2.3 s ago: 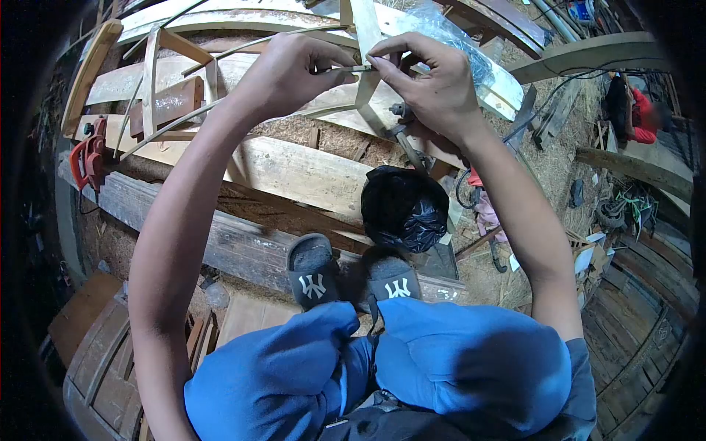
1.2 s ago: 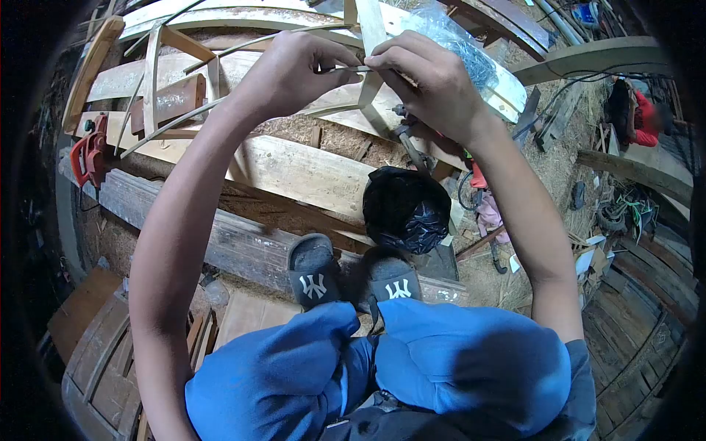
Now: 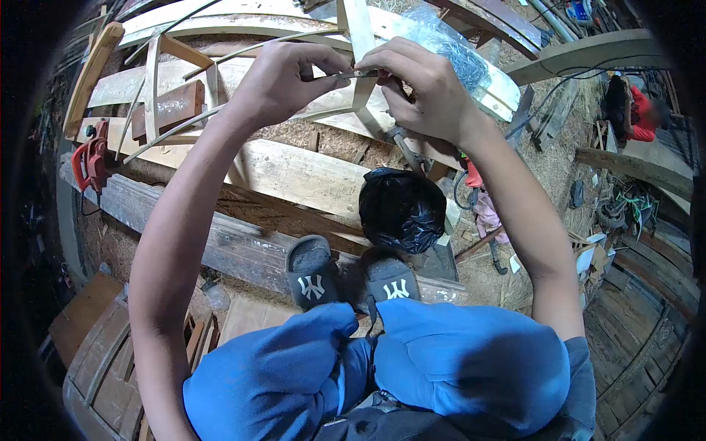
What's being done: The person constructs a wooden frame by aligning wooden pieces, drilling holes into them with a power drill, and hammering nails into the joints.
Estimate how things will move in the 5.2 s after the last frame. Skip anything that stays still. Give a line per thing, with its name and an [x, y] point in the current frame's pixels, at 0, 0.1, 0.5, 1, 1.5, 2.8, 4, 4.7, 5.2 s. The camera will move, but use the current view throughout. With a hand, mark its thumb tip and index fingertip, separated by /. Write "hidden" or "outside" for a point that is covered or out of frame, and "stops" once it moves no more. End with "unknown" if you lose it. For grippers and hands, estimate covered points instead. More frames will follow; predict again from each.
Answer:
wooden-handled hammer: [410, 158] [410, 158] [410, 158] [410, 158] [413, 158] [400, 75] [403, 68] [400, 81] [402, 43]
left hand: [344, 77]/[352, 64] [340, 80]/[345, 69] [338, 81]/[343, 71] [333, 82]/[354, 70] [323, 80]/[355, 71] [335, 82]/[356, 69] [340, 81]/[351, 69] [337, 76]/[332, 73] [337, 79]/[336, 74]
right hand: [380, 80]/[368, 67] [379, 80]/[367, 66] [397, 78]/[373, 57] [425, 151]/[421, 143] [414, 171]/[418, 165] [460, 130]/[422, 71] [452, 132]/[420, 70] [463, 133]/[408, 81] [453, 118]/[422, 49]

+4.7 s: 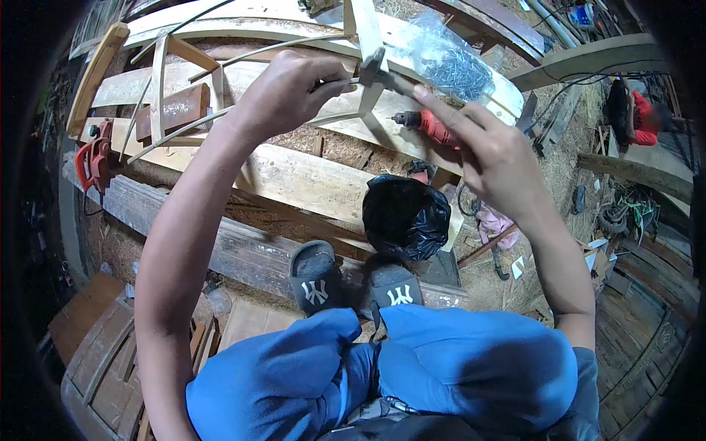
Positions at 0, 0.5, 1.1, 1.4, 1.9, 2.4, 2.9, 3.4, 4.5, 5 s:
wooden-handled hammer: [413, 92] [419, 55] [421, 88] [448, 102] [454, 138] [454, 138] [455, 140] [438, 174] [438, 196] [438, 196]
wooden frame with thin strips: [368, 37] [371, 48] [371, 40] [371, 44] [371, 43] [369, 47] [368, 44] [367, 45] [360, 52] [356, 55]
left hand: [345, 82]/[340, 79] [345, 86]/[344, 81] [346, 85]/[344, 83] [364, 91]/[344, 84] [367, 91]/[357, 78] [372, 100]/[357, 85] [380, 98]/[352, 90] [373, 98]/[359, 84] [335, 98]/[338, 91] [327, 102]/[332, 96]
right hand: [469, 141]/[416, 90] [460, 127]/[432, 59] [462, 136]/[427, 86] [463, 134]/[455, 92] [463, 160]/[451, 124] [463, 159]/[451, 122] [463, 160]/[452, 123] [438, 185]/[435, 158] [409, 147]/[412, 123] [367, 122]/[356, 110]

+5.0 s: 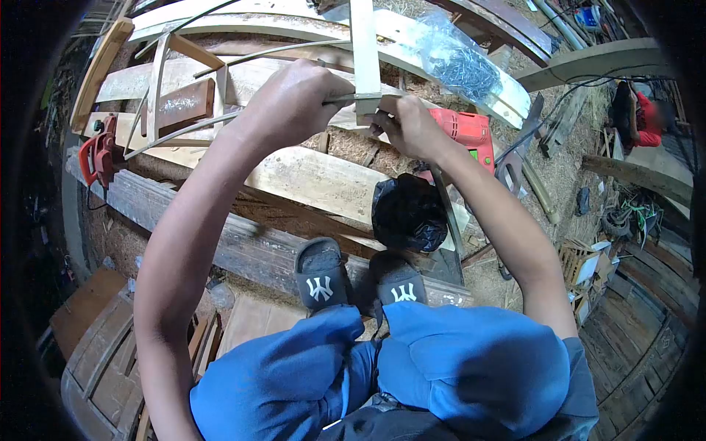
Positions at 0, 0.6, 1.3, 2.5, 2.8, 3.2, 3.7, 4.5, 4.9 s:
red power drill: [462, 128] [462, 128] [462, 128] [466, 126] [471, 118] [497, 101] [521, 69] [514, 67] [515, 65]
left hand: [337, 100]/[342, 93] [339, 103]/[339, 98] [338, 95]/[342, 91] [353, 107]/[352, 89] [351, 104]/[372, 59] [347, 107]/[381, 66] [349, 100]/[381, 63] stops
right hand: [375, 119]/[365, 108] [373, 116]/[374, 106] [388, 116]/[384, 103] [476, 150]/[471, 131] [483, 138]/[477, 113] [523, 126]/[522, 89] [579, 115]/[569, 57] [576, 104]/[569, 46] [585, 92]/[576, 39]

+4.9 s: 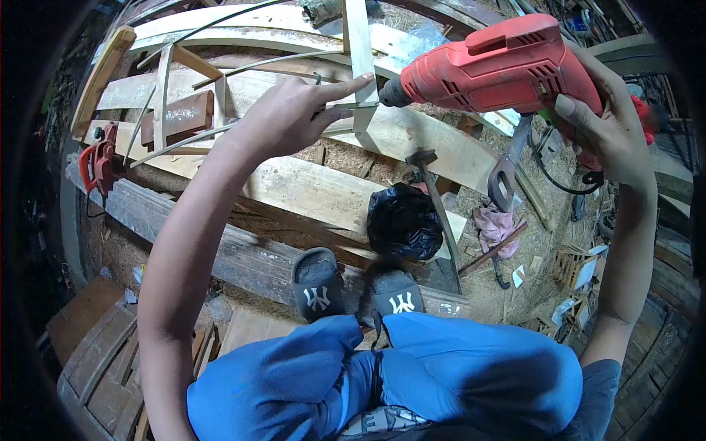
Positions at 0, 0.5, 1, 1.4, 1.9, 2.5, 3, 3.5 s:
red power drill: [500, 71] [499, 66] [485, 8] outside outside outside outside outside
left hand: [342, 110]/[372, 74] [343, 108]/[372, 72] [336, 110]/[356, 86] [336, 112]/[353, 88] [340, 107]/[347, 93] [340, 107]/[350, 89] stops
right hand: [568, 91]/[558, 41] [559, 81]/[555, 32] [513, 107]/outside [551, 52]/outside [530, 55]/[470, 3] [530, 49]/outside [525, 45]/[474, 2] [558, 44]/[489, 3]

